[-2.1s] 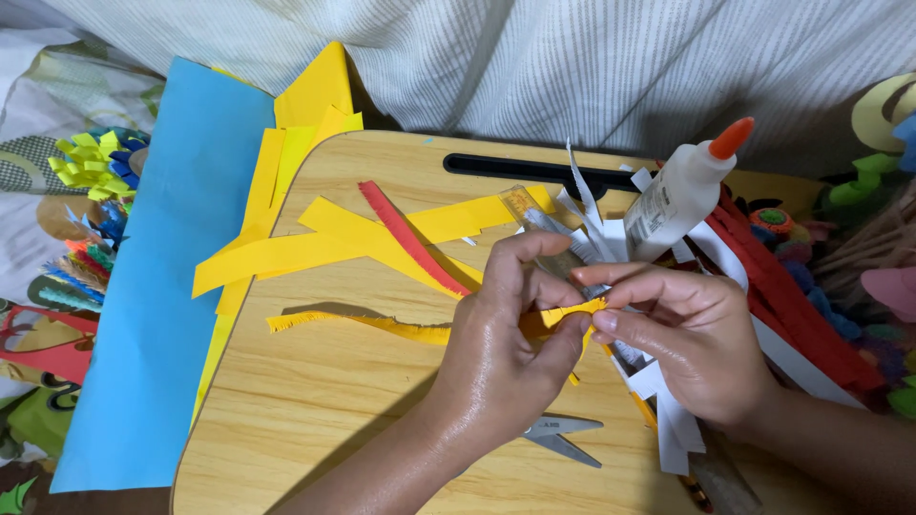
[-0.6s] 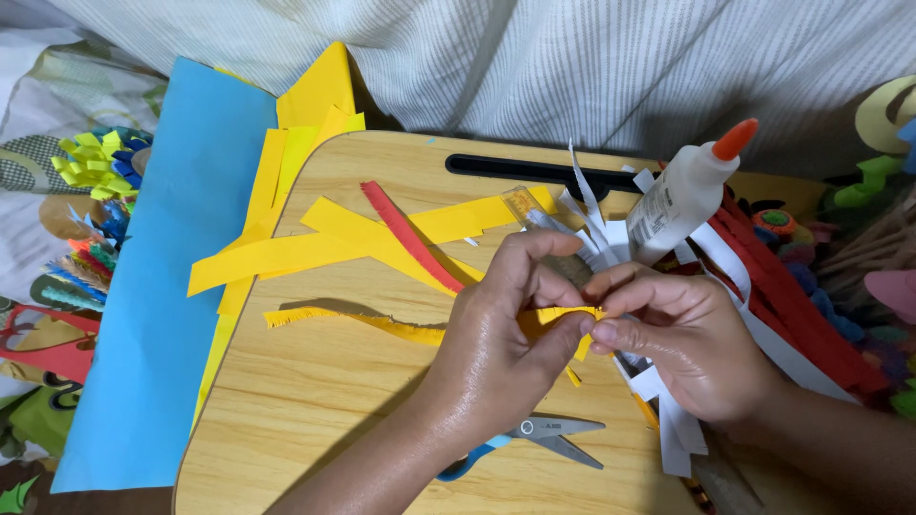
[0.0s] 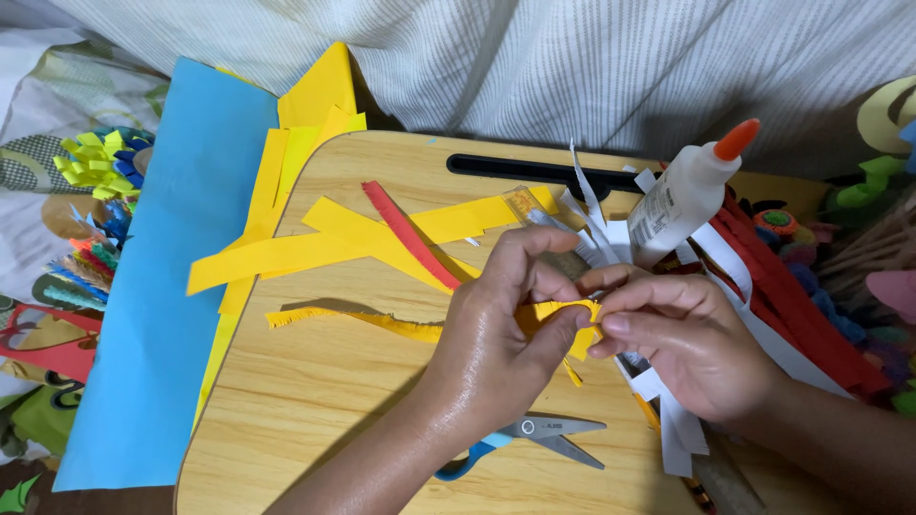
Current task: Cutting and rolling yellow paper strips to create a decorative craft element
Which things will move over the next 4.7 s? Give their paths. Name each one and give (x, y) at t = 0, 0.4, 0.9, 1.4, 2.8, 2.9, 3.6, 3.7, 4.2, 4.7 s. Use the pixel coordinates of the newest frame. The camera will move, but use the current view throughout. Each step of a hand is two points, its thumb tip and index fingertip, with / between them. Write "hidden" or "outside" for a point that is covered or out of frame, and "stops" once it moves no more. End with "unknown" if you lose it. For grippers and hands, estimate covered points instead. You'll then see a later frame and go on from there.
left hand: (582, 313)/(566, 244) (585, 313)/(576, 251) (589, 313)/(573, 248) (588, 315)/(563, 241) (588, 322)/(574, 252) (585, 318)/(574, 253) (583, 323)/(571, 260) stops

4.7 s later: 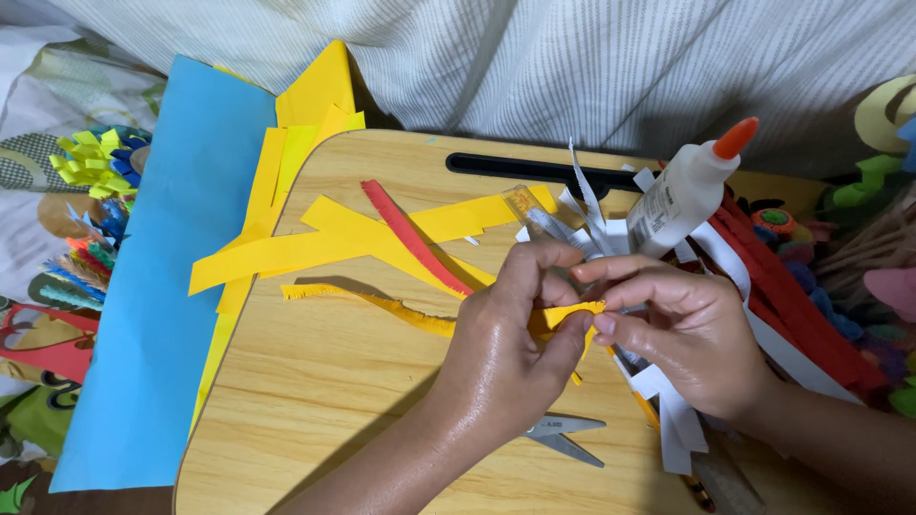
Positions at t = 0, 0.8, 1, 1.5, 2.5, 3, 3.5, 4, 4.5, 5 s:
fringed yellow paper strip: (441, 328) (541, 299) (493, 390) (546, 420) (567, 430) (566, 428) (569, 428) (609, 439) stops
left hand: (583, 319)/(574, 261) (523, 318)/(537, 253) (514, 347)/(535, 287) (594, 307)/(599, 296) (583, 334)/(583, 333) (582, 327)/(574, 326) (587, 314)/(576, 322) (590, 314)/(579, 320) (597, 319)/(591, 327) (593, 334)/(601, 328)
right hand: (599, 329)/(594, 316) (626, 290)/(624, 276) (638, 275)/(632, 265) (609, 306)/(604, 292) (593, 337)/(594, 336) (597, 335)/(591, 332) (602, 334)/(591, 337) (605, 333)/(603, 343) (608, 336)/(607, 342) (611, 344)/(606, 342)

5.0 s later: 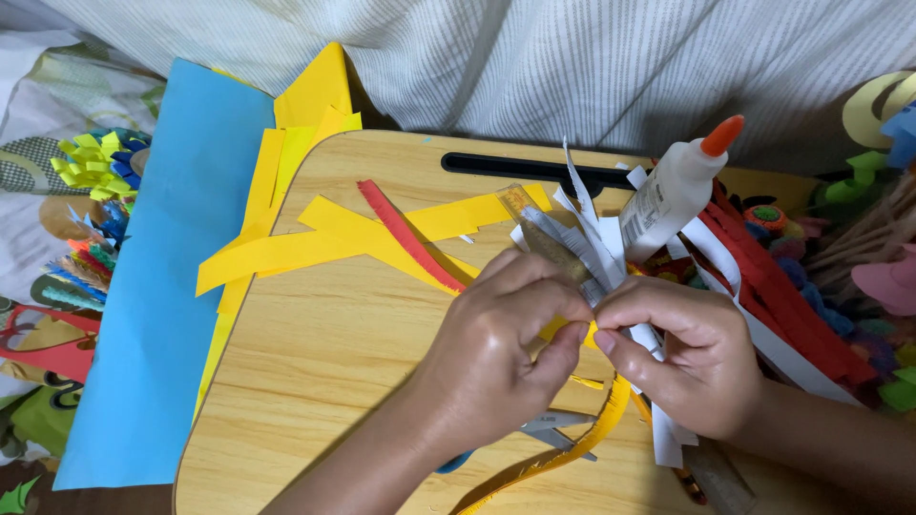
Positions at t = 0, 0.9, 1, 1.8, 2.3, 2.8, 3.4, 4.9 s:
fringed yellow paper strip: (601, 426) (612, 433) (613, 433) (611, 416) (595, 415) (593, 415) (585, 415) (607, 426)
left hand: (579, 326)/(586, 320) (580, 319)/(572, 326) (584, 320)/(570, 325) (574, 330)/(594, 304) (547, 327)/(600, 296) (551, 329)/(596, 300) (548, 301)/(579, 275) (561, 317)/(557, 316)
right hand: (599, 336)/(594, 334) (596, 333)/(595, 344) (595, 334)/(590, 343) (609, 308)/(594, 314) (603, 301)/(591, 309) (603, 306)/(588, 311) (604, 298)/(584, 303) (583, 321)/(581, 327)

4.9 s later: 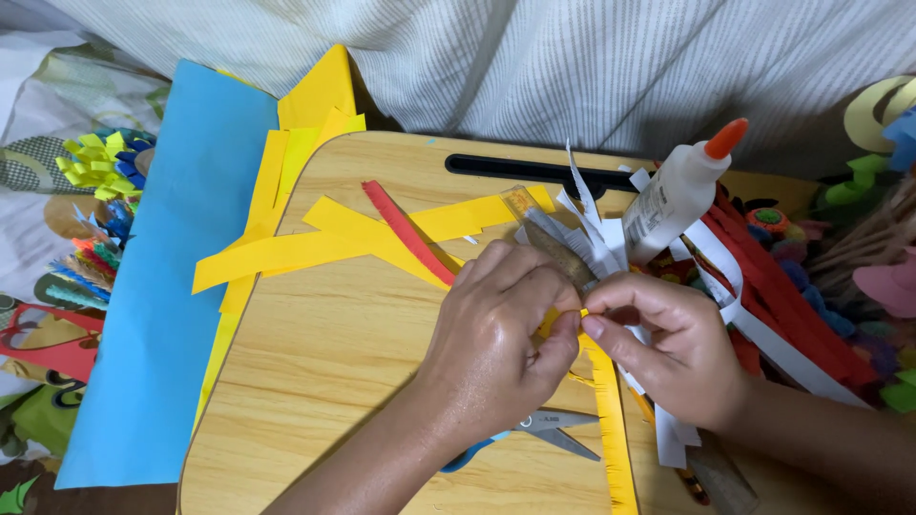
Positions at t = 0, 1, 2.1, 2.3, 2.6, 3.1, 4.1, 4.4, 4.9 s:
fringed yellow paper strip: (613, 426) (607, 426) (542, 403) (528, 403) (516, 400) (513, 399) stops
left hand: (568, 317)/(564, 316) (585, 317)/(577, 324) (532, 265)/(542, 251) (536, 262)/(543, 250) (536, 264)/(534, 249) (538, 277)/(533, 265) (540, 280)/(521, 218) (541, 299)/(535, 225) (545, 290)/(524, 220)
right hand: (588, 321)/(587, 328) (598, 303)/(589, 315) (561, 254)/(549, 264) (555, 256)/(546, 264) (551, 256)/(547, 266) (550, 280)/(550, 270) (548, 316)/(527, 268) (559, 327)/(542, 297) (550, 298)/(541, 275)

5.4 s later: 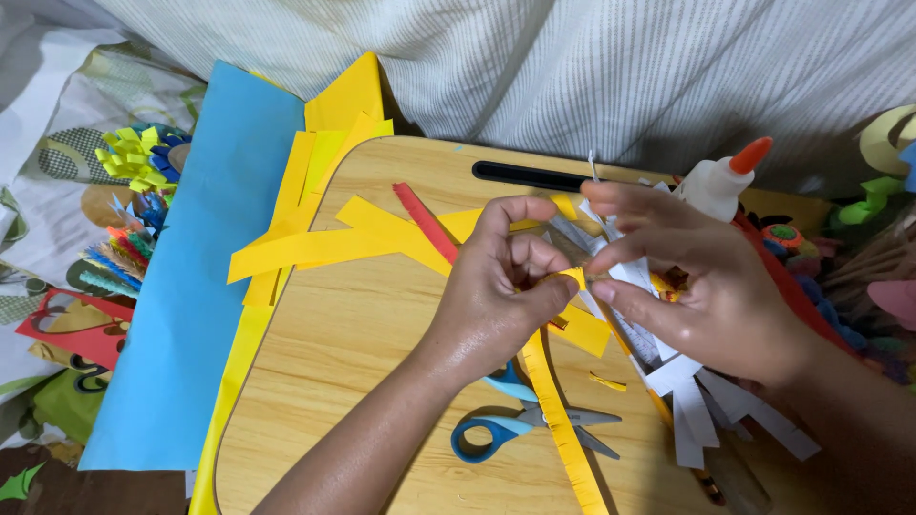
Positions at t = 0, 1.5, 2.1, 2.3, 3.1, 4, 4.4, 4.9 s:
fringed yellow paper strip: (544, 383) (545, 382) (546, 386) (545, 386) (456, 341) (567, 281) (571, 275) (562, 272)
left hand: (575, 280)/(552, 218) (571, 286)/(553, 216) (573, 283)/(553, 222) (566, 275)/(545, 219) (537, 266)/(533, 216) (573, 285)/(570, 292) (573, 282)/(569, 291) (575, 275)/(577, 282)
right hand: (598, 287)/(594, 273) (581, 295)/(584, 289) (580, 295)/(588, 286) (581, 296)/(584, 282) (595, 270)/(604, 263) (581, 293)/(591, 285) (585, 308)/(587, 257) (591, 287)/(596, 274)

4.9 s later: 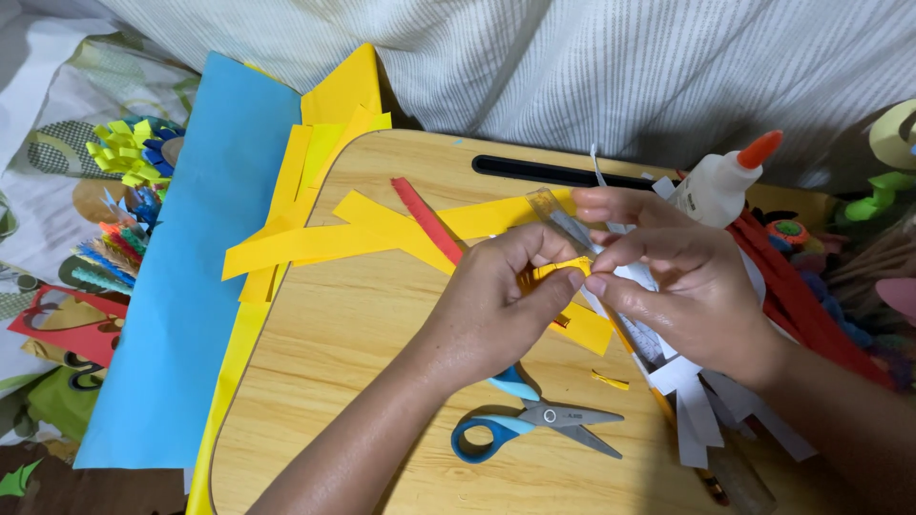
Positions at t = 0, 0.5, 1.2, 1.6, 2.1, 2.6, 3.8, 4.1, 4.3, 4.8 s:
fringed yellow paper strip: (564, 267) (572, 271) (570, 271) (564, 266) (577, 265) (574, 271) (416, 350) (417, 349) (575, 258) (581, 264)
left hand: (578, 271)/(580, 278) (583, 279)/(573, 287) (579, 277)/(574, 288) (572, 271)/(575, 269) (577, 271)/(555, 226) (580, 278)/(555, 227) (578, 265)/(547, 225) (581, 265)/(545, 218) (576, 264)/(549, 207) (581, 271)/(554, 209)

